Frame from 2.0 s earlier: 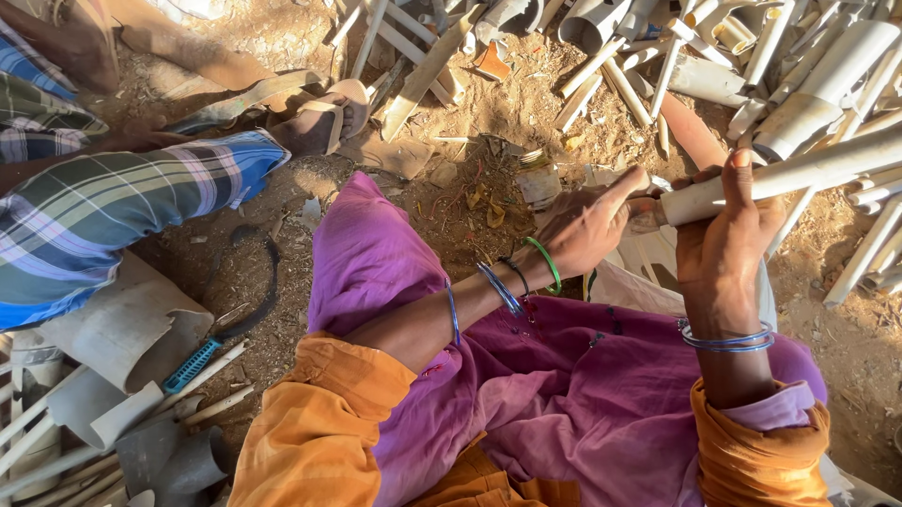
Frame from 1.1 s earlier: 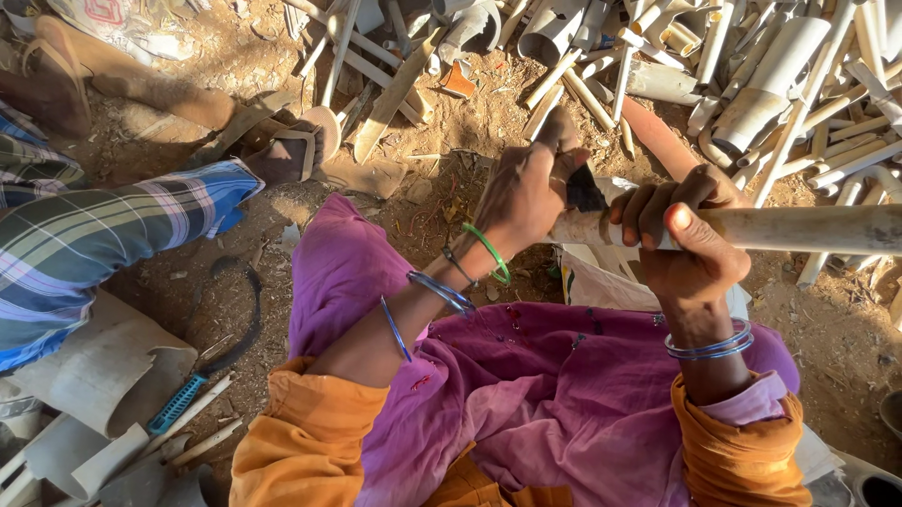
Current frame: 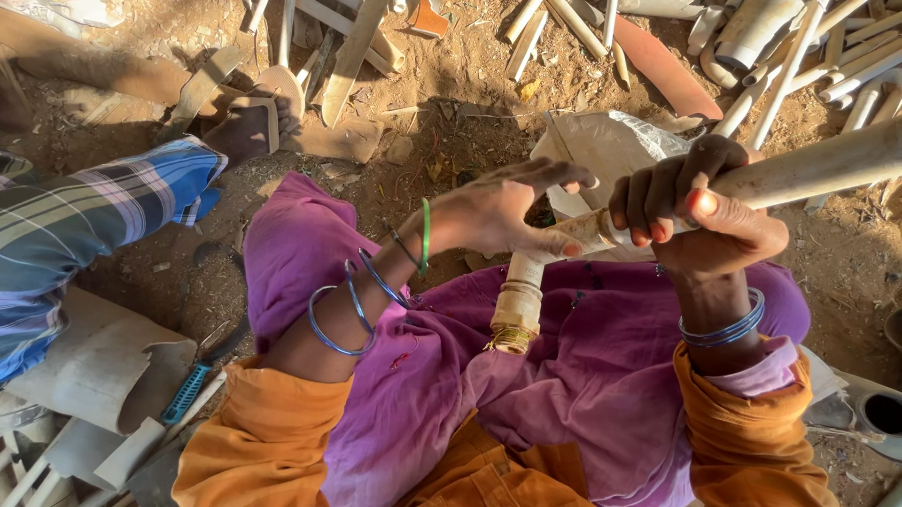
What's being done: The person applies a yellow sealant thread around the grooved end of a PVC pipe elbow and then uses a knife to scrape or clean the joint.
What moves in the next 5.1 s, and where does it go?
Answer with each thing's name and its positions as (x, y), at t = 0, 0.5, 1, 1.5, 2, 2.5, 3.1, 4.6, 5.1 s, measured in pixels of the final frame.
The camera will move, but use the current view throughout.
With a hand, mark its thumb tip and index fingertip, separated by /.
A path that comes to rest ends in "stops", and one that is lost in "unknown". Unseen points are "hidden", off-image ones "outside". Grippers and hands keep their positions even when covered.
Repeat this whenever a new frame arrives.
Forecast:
white PVC pipe with elbow and brass threaded end: (740, 187) (449, 58) (420, 39) (405, 38) (422, 47) (414, 45) (411, 67) (332, 45) (330, 17)
yellow sealant thread: (510, 338) (542, 183) (521, 159) (528, 175) (539, 188) (527, 180) (513, 192) (529, 123) (524, 174)
left hand: (582, 252)/(588, 180) (499, 96)/(455, 64) (473, 69)/(426, 31) (458, 83)/(430, 41) (473, 90)/(455, 64) (465, 96)/(442, 43) (480, 127)/(452, 116) (394, 36)/(388, 40) (391, 16)/(370, 8)
right hand: (711, 197)/(697, 215) (593, 177)/(563, 127) (527, 197)/(531, 147) (552, 176)/(551, 158) (571, 183)/(569, 170) (557, 187)/(558, 152) (524, 199)/(525, 185) (577, 129)/(576, 142) (585, 219)/(584, 217)

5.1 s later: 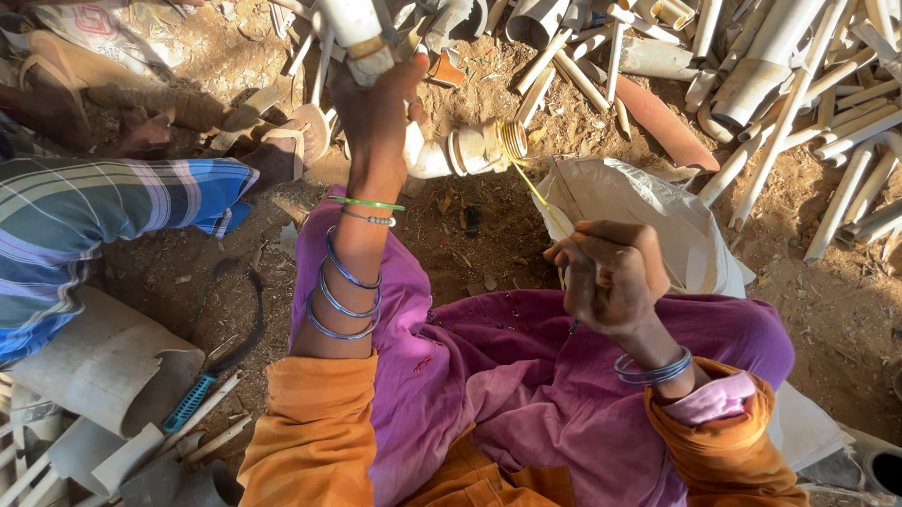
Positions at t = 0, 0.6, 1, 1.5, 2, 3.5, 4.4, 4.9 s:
white PVC pipe with elbow and brass threaded end: (369, 59) (310, 61) (331, 64) (394, 72) (418, 82) (379, 73) (416, 88) (410, 82)
yellow sealant thread: (534, 190) (569, 133) (515, 148) (531, 188) (552, 187) (515, 162) (492, 194) (518, 179)
left hand: (420, 60)/(403, 53) (369, 50)/(352, 58) (389, 62)/(374, 64) (447, 77)/(435, 84) (467, 100)/(449, 95) (432, 74)/(419, 79) (457, 104)/(441, 97) (458, 91)/(443, 100)
right hand: (589, 231)/(588, 229) (689, 144)/(690, 155) (582, 180)/(593, 151) (532, 197)/(526, 198) (607, 177)/(594, 187) (521, 200)/(524, 185) (680, 157)/(667, 171) (525, 210)/(527, 172)

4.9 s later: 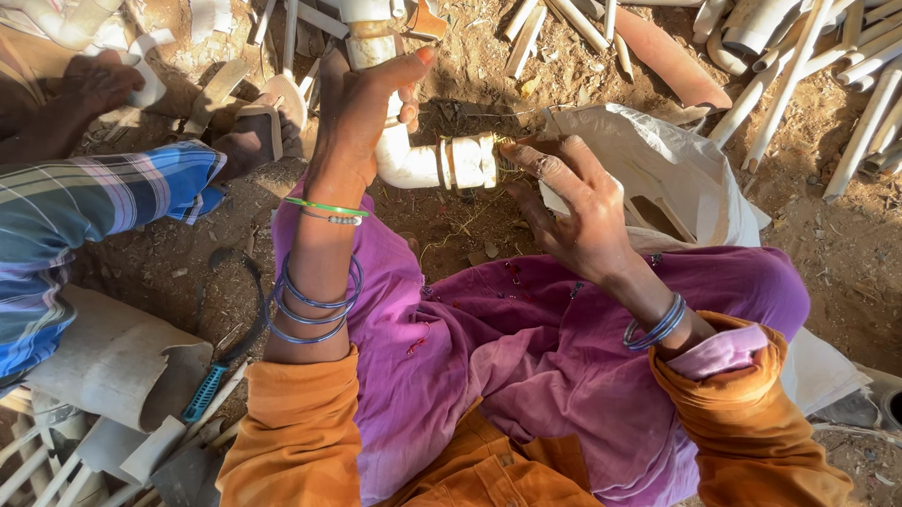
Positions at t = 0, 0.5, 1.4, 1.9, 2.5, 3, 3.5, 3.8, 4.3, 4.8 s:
white PVC pipe with elbow and brass threaded end: (372, 49) (379, 52) (385, 56) (396, 73) (384, 58) (390, 57) (338, 43) (381, 67) (391, 68) (378, 65)
yellow sealant thread: (502, 152) (509, 162) (514, 166) (483, 235) (479, 202) (497, 189) (521, 156) (543, 177) (517, 186) (495, 170)
left hand: (428, 54)/(412, 66) (434, 60)/(420, 69) (441, 65)/(424, 76) (446, 104)/(427, 94) (425, 71)/(413, 81) (432, 68)/(423, 78) (390, 38)/(378, 50) (436, 77)/(412, 84) (442, 84)/(425, 90) (429, 76)/(411, 82)
right hand: (513, 185)/(510, 144) (527, 174)/(524, 161) (541, 177)/(542, 156) (691, 109)/(664, 98) (487, 246)/(498, 198) (533, 197)/(548, 220) (582, 194)/(585, 207) (605, 157)/(591, 162) (575, 177)/(590, 207) (491, 203)/(496, 169)

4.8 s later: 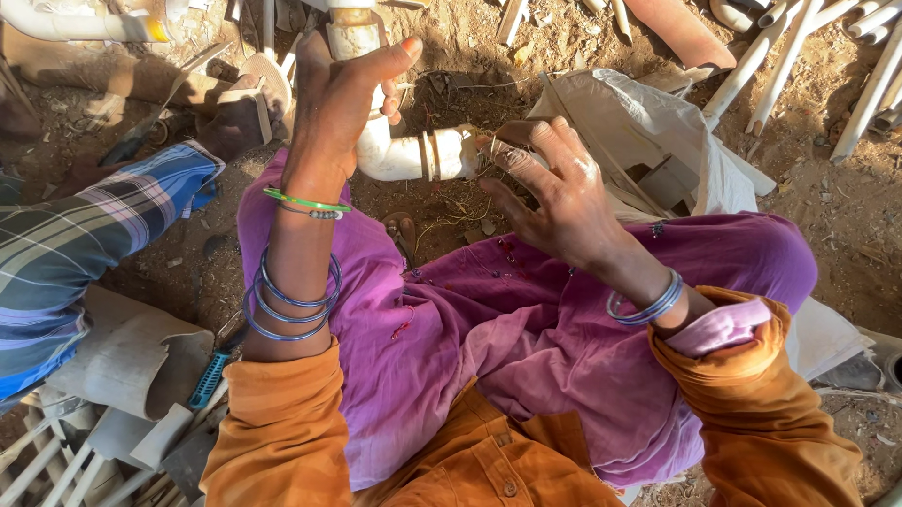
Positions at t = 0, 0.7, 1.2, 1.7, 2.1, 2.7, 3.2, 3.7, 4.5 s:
white PVC pipe with elbow and brass threaded end: (354, 39) (363, 38) (509, 94) (349, 27) (325, 31) (365, 39) (371, 47) (367, 81) (348, 102)
yellow sealant thread: (485, 149) (512, 112) (611, 42) (474, 108) (510, 115) (512, 127) (518, 139) (509, 173) (483, 217)
left hand: (409, 50)/(391, 57) (425, 36)/(414, 47) outside/(482, 44) (415, 27)/(380, 21) (395, 31)/(376, 44) (432, 46)/(403, 45) (441, 56)/(412, 65) (430, 115)/(402, 89) (414, 160)/(382, 133)
right hand: (482, 185)/(486, 149) (517, 122)/(535, 109) (634, 79)/(670, 33) (697, 99)/(677, 73) (500, 159)/(530, 77) (518, 123)/(529, 112) (553, 128)/(564, 113) (558, 117)/(559, 117) (498, 204)/(489, 191)

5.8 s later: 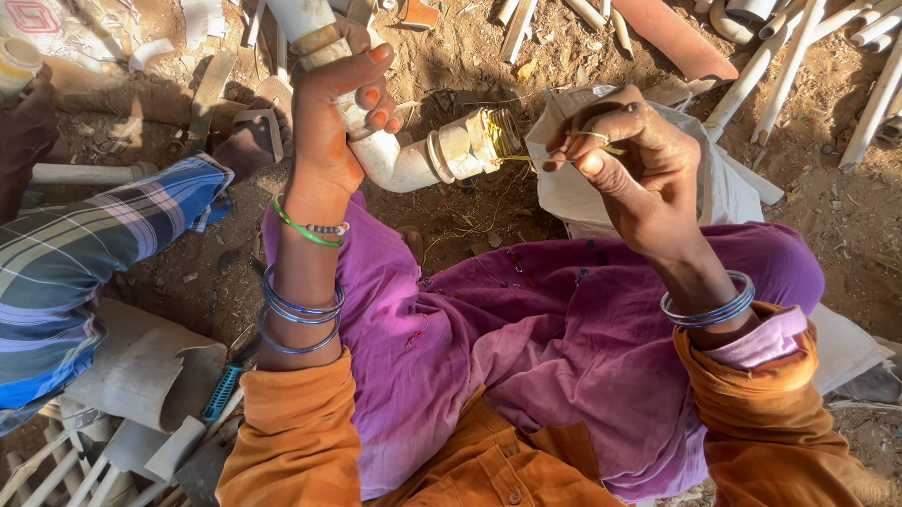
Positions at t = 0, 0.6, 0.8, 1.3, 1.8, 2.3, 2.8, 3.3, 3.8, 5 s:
white PVC pipe with elbow and brass threaded end: (327, 56) (376, 70) (372, 73) (370, 101) (357, 90) (312, 52) (302, 55) (193, 71) (336, 61) (291, 59)
yellow sealant thread: (519, 152) (525, 166) (534, 164) (502, 196) (494, 194) (509, 172) (595, 104) (770, 123) (500, 120) (483, 151)
left hand: (376, 57)/(367, 57) (432, 83)/(413, 87) (427, 90)/(408, 92) (432, 126)/(400, 109) (422, 116)/(390, 101) (363, 61)/(357, 64) (359, 58)/(347, 60) (242, 55)/(222, 59) (391, 62)/(375, 55) (326, 56)/(327, 49)
right hand: (587, 162)/(582, 157) (612, 129)/(611, 136) (634, 109)/(633, 120) (550, 198)/(529, 146) (529, 204)/(516, 196) (567, 194)/(595, 216) (835, 56)/(784, 105) (814, 94)/(799, 117) (503, 168)/(517, 107) (543, 198)/(534, 165)

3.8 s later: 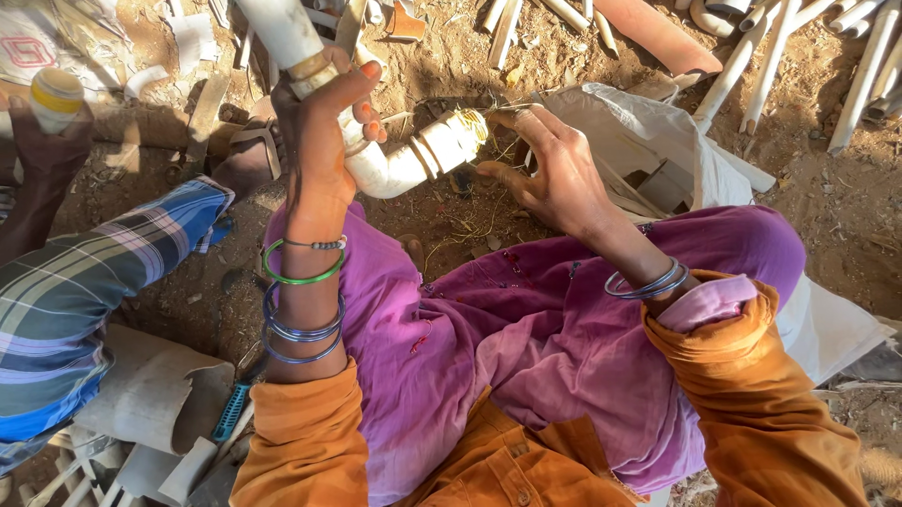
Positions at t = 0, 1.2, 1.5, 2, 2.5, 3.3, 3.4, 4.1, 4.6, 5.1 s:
white PVC pipe with elbow and brass threaded end: (313, 77) (267, 79) (310, 96) (356, 102) (362, 114) (322, 84) (319, 85) (243, 61) (262, 59) (218, 63)
yellow sealant thread: (478, 124) (466, 155) (468, 160) (475, 141) (459, 125) (437, 85) (434, 78) (460, 120) (476, 98) (442, 96)
large knife with red and green handle: hidden hidden hidden hidden hidden hidden hidden (572, 146) (539, 218) (568, 173)
white woven sack: (648, 152) (648, 152) (648, 152) (648, 152) (648, 152) (626, 168) (622, 173) (652, 189) (625, 233) (531, 288)
left hand: (366, 75)/(350, 69) (301, 74)/(302, 67) (367, 107)/(340, 92) (418, 106)/(392, 105) (420, 106)/(401, 111) (376, 67)/(369, 78) (371, 75)/(360, 77) (319, 96)/(314, 88) (332, 80)/(327, 76) (289, 84)/(296, 79)
right hand: (485, 170)/(493, 110) (528, 197)/(517, 165) (498, 183)/(506, 146) (492, 156)/(491, 141) (521, 123)/(528, 125) (537, 183)/(549, 160) (522, 211)/(524, 188) (563, 143)/(574, 130) (561, 218)/(567, 216) (658, 290)/(641, 249)

